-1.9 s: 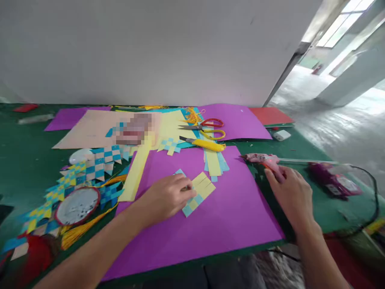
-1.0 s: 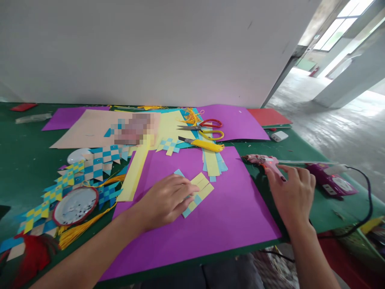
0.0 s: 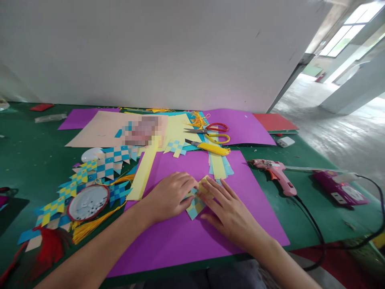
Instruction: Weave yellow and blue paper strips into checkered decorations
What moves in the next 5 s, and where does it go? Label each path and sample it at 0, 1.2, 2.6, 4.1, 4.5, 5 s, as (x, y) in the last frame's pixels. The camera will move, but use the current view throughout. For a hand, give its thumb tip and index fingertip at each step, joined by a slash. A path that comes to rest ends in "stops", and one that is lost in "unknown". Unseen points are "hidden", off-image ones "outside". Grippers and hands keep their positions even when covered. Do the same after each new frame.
small yellow and blue woven paper piece: (197, 198) (198, 234) (199, 196) (198, 198) (200, 197) (203, 197)
left hand: (194, 195)/(198, 190) (188, 181)/(194, 175) (185, 162)/(191, 158) (194, 189)/(200, 185) (194, 190)/(201, 188) (204, 193)/(200, 190)
right hand: (203, 213)/(197, 195) (215, 259)/(203, 254) (214, 186)/(210, 180) (206, 200)/(201, 195) (221, 187)/(214, 182) (228, 199)/(221, 195)

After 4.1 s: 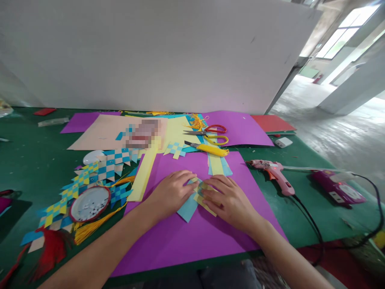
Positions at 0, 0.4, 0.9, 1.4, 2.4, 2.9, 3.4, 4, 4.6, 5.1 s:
left hand: (194, 190)/(199, 185) (193, 190)/(200, 188) (203, 194)/(199, 191) (204, 194)/(200, 190) (204, 194)/(200, 190) (203, 194)/(199, 190) (205, 195)/(200, 190) (203, 189)/(200, 188) (203, 187)/(204, 175) (202, 184)/(203, 181)
right hand: (205, 200)/(200, 195) (219, 187)/(213, 182) (226, 199)/(220, 195) (224, 200)/(218, 192) (224, 198)/(219, 195) (222, 195)/(217, 191) (216, 200)/(208, 186) (221, 200)/(210, 190) (219, 200)/(211, 177) (232, 197)/(227, 177)

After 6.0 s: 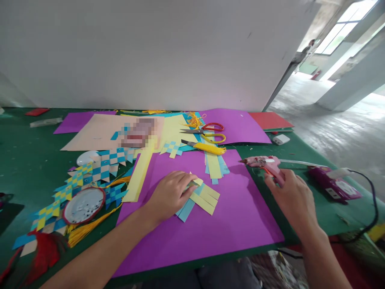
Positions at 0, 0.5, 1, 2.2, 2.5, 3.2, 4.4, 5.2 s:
small yellow and blue woven paper piece: (197, 197) (197, 198) (197, 198) (197, 198) (197, 198) (198, 197) (190, 204) (190, 201)
pink hot glue gun: (267, 164) (229, 172) (226, 171) (226, 170) (227, 170) (263, 169) (260, 170) (256, 170)
left hand: (195, 186)/(198, 181) (194, 186)/(196, 181) (195, 185)/(197, 179) (194, 185)/(197, 179) (194, 185)/(196, 179) (196, 190)/(200, 185) (191, 191)/(192, 178) (199, 202)/(196, 190)
right hand: (265, 176)/(274, 174) (237, 184)/(241, 173) (236, 183)/(239, 172) (238, 182)/(238, 171) (237, 184)/(238, 173) (262, 185)/(273, 180) (259, 184)/(269, 179) (257, 185)/(267, 180)

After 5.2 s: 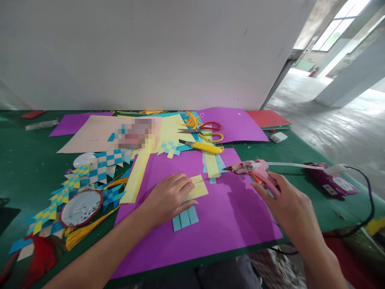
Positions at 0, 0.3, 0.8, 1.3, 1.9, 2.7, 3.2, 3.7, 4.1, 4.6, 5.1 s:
pink hot glue gun: (253, 169) (253, 169) (240, 175) (228, 180) (225, 180) (216, 182) (214, 181) (216, 180) (215, 181) (213, 179) (221, 176)
left hand: (197, 202)/(194, 190) (195, 199)/(194, 192) (190, 194)/(190, 191) (181, 194)/(185, 192) (178, 195)/(184, 194) stops
right hand: (254, 184)/(265, 178) (254, 184)/(264, 178) (243, 190)/(252, 181) (236, 195)/(243, 183) (233, 195)/(239, 183) (225, 196)/(227, 183) (226, 195)/(226, 181) (227, 194)/(227, 180) (226, 195)/(225, 181) (225, 193)/(224, 179) (227, 193)/(232, 177)

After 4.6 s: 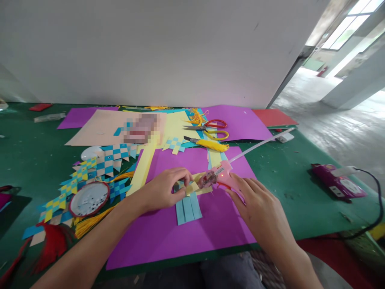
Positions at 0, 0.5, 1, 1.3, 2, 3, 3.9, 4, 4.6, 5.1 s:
pink hot glue gun: (220, 175) (228, 173) (270, 165) (270, 164) (255, 160) (269, 157) stops
left hand: (185, 189)/(187, 189) (185, 189)/(188, 189) (188, 188)/(189, 186) (194, 189)/(191, 187) (196, 189)/(196, 188) (194, 186)/(197, 184) (194, 193)/(188, 189) (194, 194)/(189, 189) (192, 194)/(194, 187) (193, 194)/(194, 187)
right hand: (232, 189)/(230, 176) (233, 189)/(238, 175) (268, 181)/(280, 174) (267, 179)/(280, 172) (253, 171)/(262, 168) (263, 162)/(278, 162) (204, 201)/(197, 194) (209, 198)/(202, 193) (213, 192)/(206, 181) (212, 194)/(204, 183)

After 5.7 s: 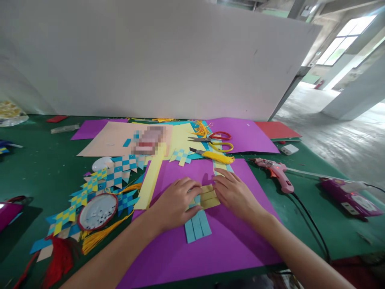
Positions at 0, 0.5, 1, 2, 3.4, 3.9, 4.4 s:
small yellow and blue woven paper piece: (199, 210) (199, 210) (201, 213) hidden (198, 194) stops
left hand: (203, 207)/(205, 193) (202, 207)/(208, 191) (202, 206)/(207, 177) unknown
right hand: (216, 186)/(212, 189) (251, 164)/(251, 167) (274, 159)/(278, 159) (244, 166)/(239, 163) (206, 210)/(208, 215) (244, 169)/(245, 179) (220, 183)/(215, 182)

